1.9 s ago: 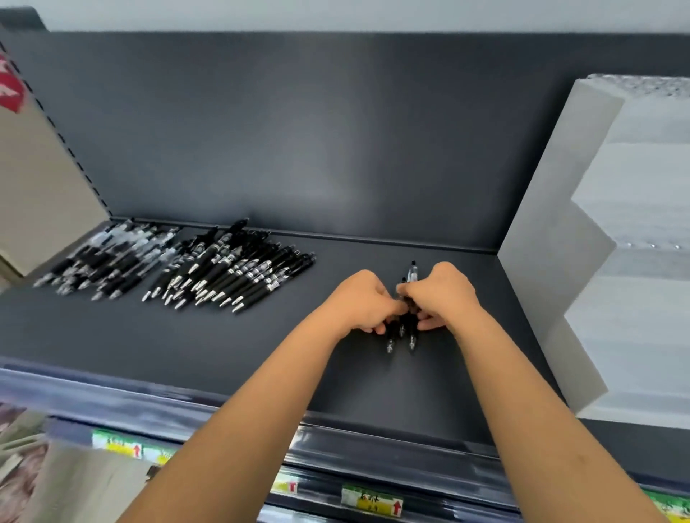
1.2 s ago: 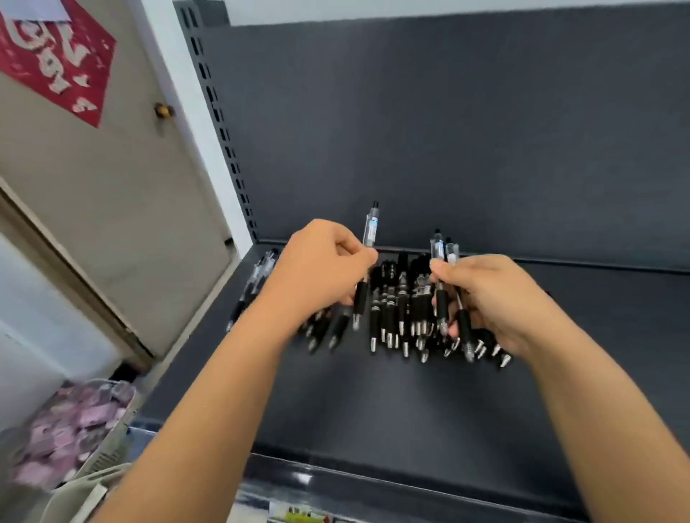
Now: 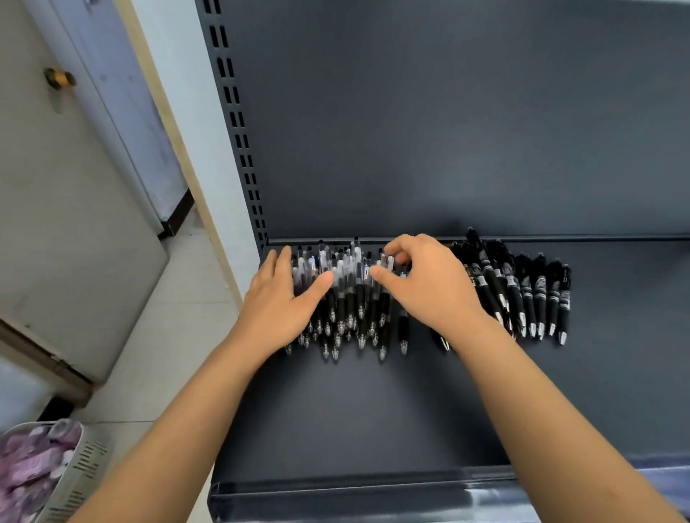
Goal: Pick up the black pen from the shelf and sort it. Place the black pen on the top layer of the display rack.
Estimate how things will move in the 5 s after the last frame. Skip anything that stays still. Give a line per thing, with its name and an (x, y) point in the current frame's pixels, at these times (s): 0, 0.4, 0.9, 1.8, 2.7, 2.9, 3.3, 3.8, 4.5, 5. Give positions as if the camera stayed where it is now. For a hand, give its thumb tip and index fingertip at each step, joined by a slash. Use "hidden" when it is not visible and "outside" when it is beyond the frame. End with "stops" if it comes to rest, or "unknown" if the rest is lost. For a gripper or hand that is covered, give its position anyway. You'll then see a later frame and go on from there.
black retractable pen: hidden hidden hidden hidden (599, 277) (654, 282) outside outside outside outside
black retractable pen: hidden hidden hidden hidden (609, 279) (668, 285) outside outside outside outside
black retractable pen: hidden hidden hidden hidden (618, 275) (683, 282) outside outside outside outside
left hand: (330, 273)/(289, 246) (330, 262)/(299, 240) (524, 313)/(444, 272) (563, 257)/(486, 259) (526, 239)/(500, 229) (595, 248)/(580, 238) outside outside outside outside
right hand: (370, 263)/(383, 250) (399, 269)/(400, 257) (519, 270)/(540, 247) (548, 260)/(567, 262) (594, 242)/(583, 251) (644, 245)/(627, 246) outside outside outside outside

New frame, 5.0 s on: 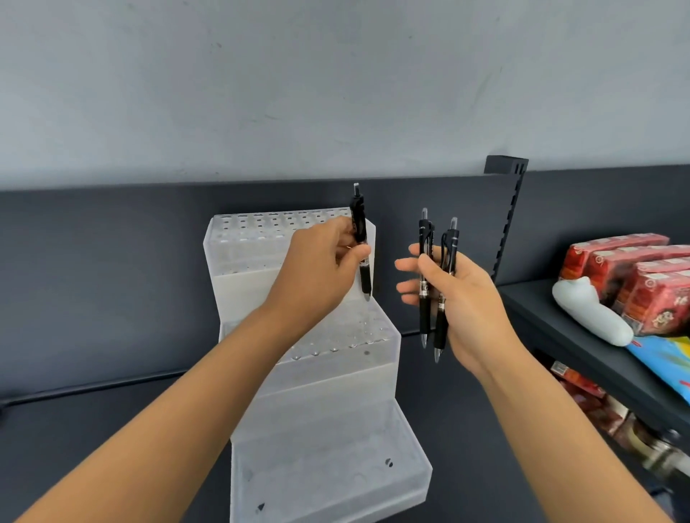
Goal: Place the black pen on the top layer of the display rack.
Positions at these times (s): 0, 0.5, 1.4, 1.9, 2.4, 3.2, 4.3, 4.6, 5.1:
black retractable pen: (362, 243) (363, 241) (366, 276) stops
black retractable pen: (425, 277) (423, 276) (422, 289) (379, 287) (340, 246) (352, 275) stops
black retractable pen: (445, 289) (447, 290) (449, 303) (412, 304) (439, 301) (421, 288) (329, 244) (337, 274) (336, 278)
left hand: (366, 241)/(365, 230) (368, 241)/(365, 235) (366, 273)/(354, 286) (385, 293)/(390, 277) (349, 252)/(340, 234) (351, 280)/(347, 278) (346, 264)/(334, 255) (351, 293)/(338, 282) (353, 310)/(321, 307)
right hand: (423, 256)/(410, 249) (420, 259)/(414, 248) (417, 268)/(411, 255) (377, 265)/(365, 262) (443, 273)/(428, 275) (409, 274)/(422, 266) (379, 269)/(380, 257) (372, 301)/(388, 268) (366, 324)/(392, 273)

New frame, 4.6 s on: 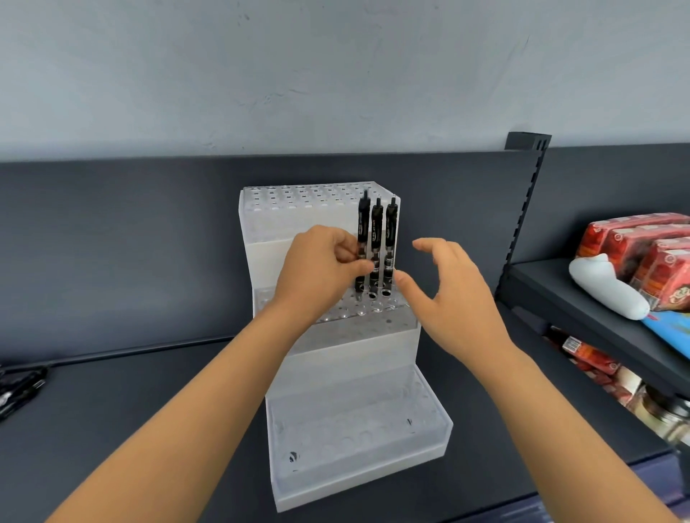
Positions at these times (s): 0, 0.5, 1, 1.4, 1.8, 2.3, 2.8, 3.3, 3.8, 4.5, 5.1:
black retractable pen: hidden hidden hidden hidden hidden hidden outside (273, 203) (347, 241) (344, 252) (344, 252)
black retractable pen: hidden hidden hidden hidden hidden hidden outside (411, 307) (453, 262) (367, 242) (332, 251)
black retractable pen: hidden hidden hidden hidden hidden hidden outside (447, 249) (490, 231) (405, 222) (424, 227)
left hand: (376, 263)/(363, 253) (380, 277)/(348, 275) (89, 424)/(32, 405) outside outside outside outside (279, 211)/(274, 192) (350, 241)/(346, 232) (375, 248)/(368, 235) (336, 252)/(329, 243)
right hand: (397, 270)/(412, 240) (394, 289)/(417, 242) (135, 390)/(157, 316) outside outside/(5, 390) outside outside (420, 231)/(383, 230) (457, 218)/(433, 214) (371, 213)/(353, 212) (424, 223)/(410, 227)

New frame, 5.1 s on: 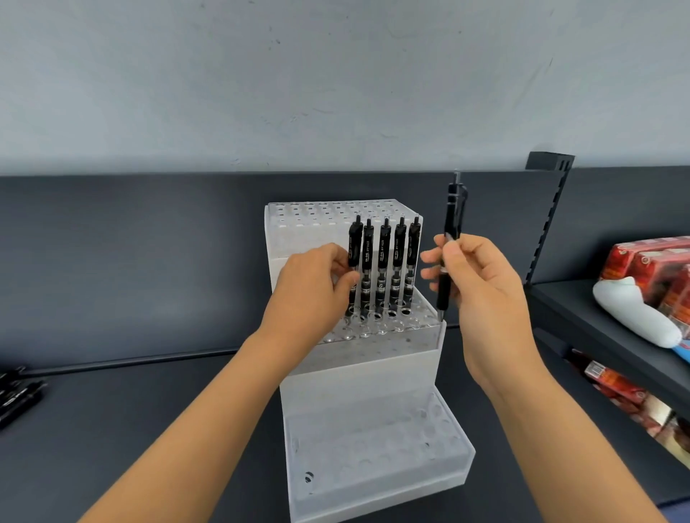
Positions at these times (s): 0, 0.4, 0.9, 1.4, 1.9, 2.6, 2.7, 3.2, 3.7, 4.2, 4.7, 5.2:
black retractable pen: (450, 248) (413, 252) (326, 228) (335, 272) stops
black retractable pen: hidden hidden hidden hidden hidden hidden hidden outside (19, 357) (309, 246) (319, 274) (317, 274)
black retractable pen: hidden hidden hidden hidden hidden hidden hidden outside outside (460, 313) (417, 277) (379, 277)
black retractable pen: hidden hidden hidden hidden hidden hidden hidden outside (67, 356) (436, 276) (392, 243) (348, 245)
left hand: (357, 268)/(350, 260) (352, 258)/(342, 247) (333, 251)/(331, 241) (336, 283)/(331, 283) (249, 358)/(217, 342) outside outside outside (54, 355)/(52, 321) (317, 241)/(315, 233) (331, 272)/(302, 292) (337, 242)/(325, 256)
right hand: (448, 244)/(434, 248) (400, 254)/(419, 247) (383, 247)/(374, 241) (367, 316)/(370, 288) (281, 361)/(276, 316) outside outside outside (62, 315)/(49, 326) (431, 273)/(408, 278) (381, 256)/(376, 247) (333, 262)/(336, 248)

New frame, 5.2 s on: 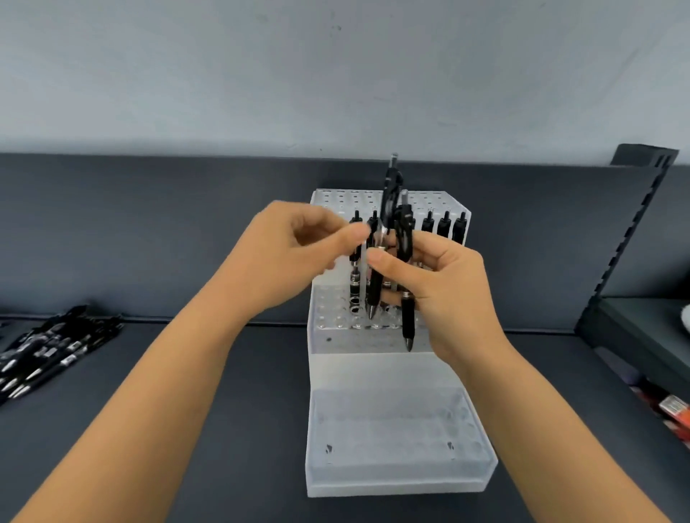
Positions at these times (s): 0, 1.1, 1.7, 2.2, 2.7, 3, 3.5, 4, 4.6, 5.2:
black retractable pen: (406, 271) (341, 261) stops
black retractable pen: (383, 236) (378, 270) (345, 233) (313, 229) (317, 240) (317, 262) hidden hidden hidden hidden
black retractable pen: hidden hidden hidden hidden hidden hidden hidden hidden (85, 364) (3, 323)
black retractable pen: hidden hidden hidden hidden hidden hidden hidden hidden (90, 369) (20, 343)
black retractable pen: hidden hidden hidden hidden hidden hidden hidden hidden (100, 338) (43, 317)
left hand: (371, 232)/(360, 245) (349, 257)/(326, 264) (353, 267)/(349, 253) (328, 246)/(324, 238) (332, 255)/(323, 249) (333, 279)/(321, 281) (67, 378)/(62, 358) (23, 300)/(44, 292) (40, 303)/(57, 296) (4, 320)/(10, 300)
right hand: (367, 252)/(371, 238) (384, 253)/(400, 242) (340, 229)/(364, 217) (341, 294)/(344, 273) (293, 340)/(349, 282) (287, 347)/(339, 281) (115, 347)/(129, 330) (69, 340)/(87, 350) (95, 339)/(98, 352) (18, 300)/(28, 310)

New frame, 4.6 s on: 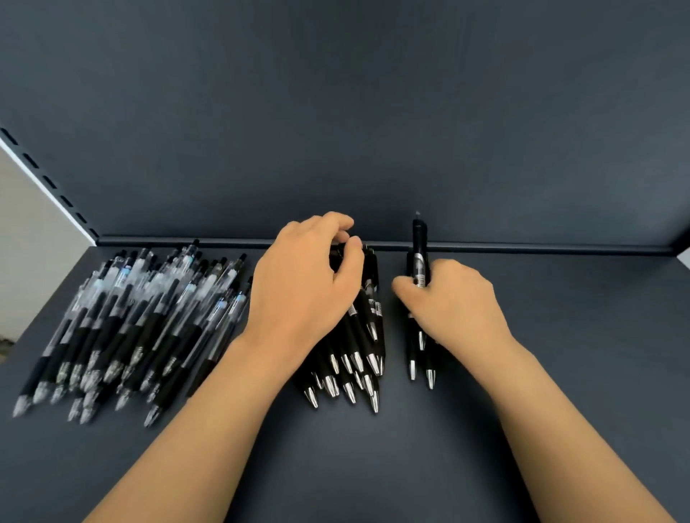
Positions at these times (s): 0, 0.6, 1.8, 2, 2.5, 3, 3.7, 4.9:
black retractable pen: (412, 317) (480, 288) outside outside outside outside hidden outside
black retractable pen: (428, 326) (511, 324) outside outside outside outside outside outside
black retractable pen: (419, 280) (555, 277) outside outside outside outside outside outside
left hand: (355, 233)/(355, 219) (531, 291)/(532, 250) outside outside outside outside outside outside
right hand: (406, 281)/(427, 300) (513, 246)/(464, 258) outside outside outside outside outside outside

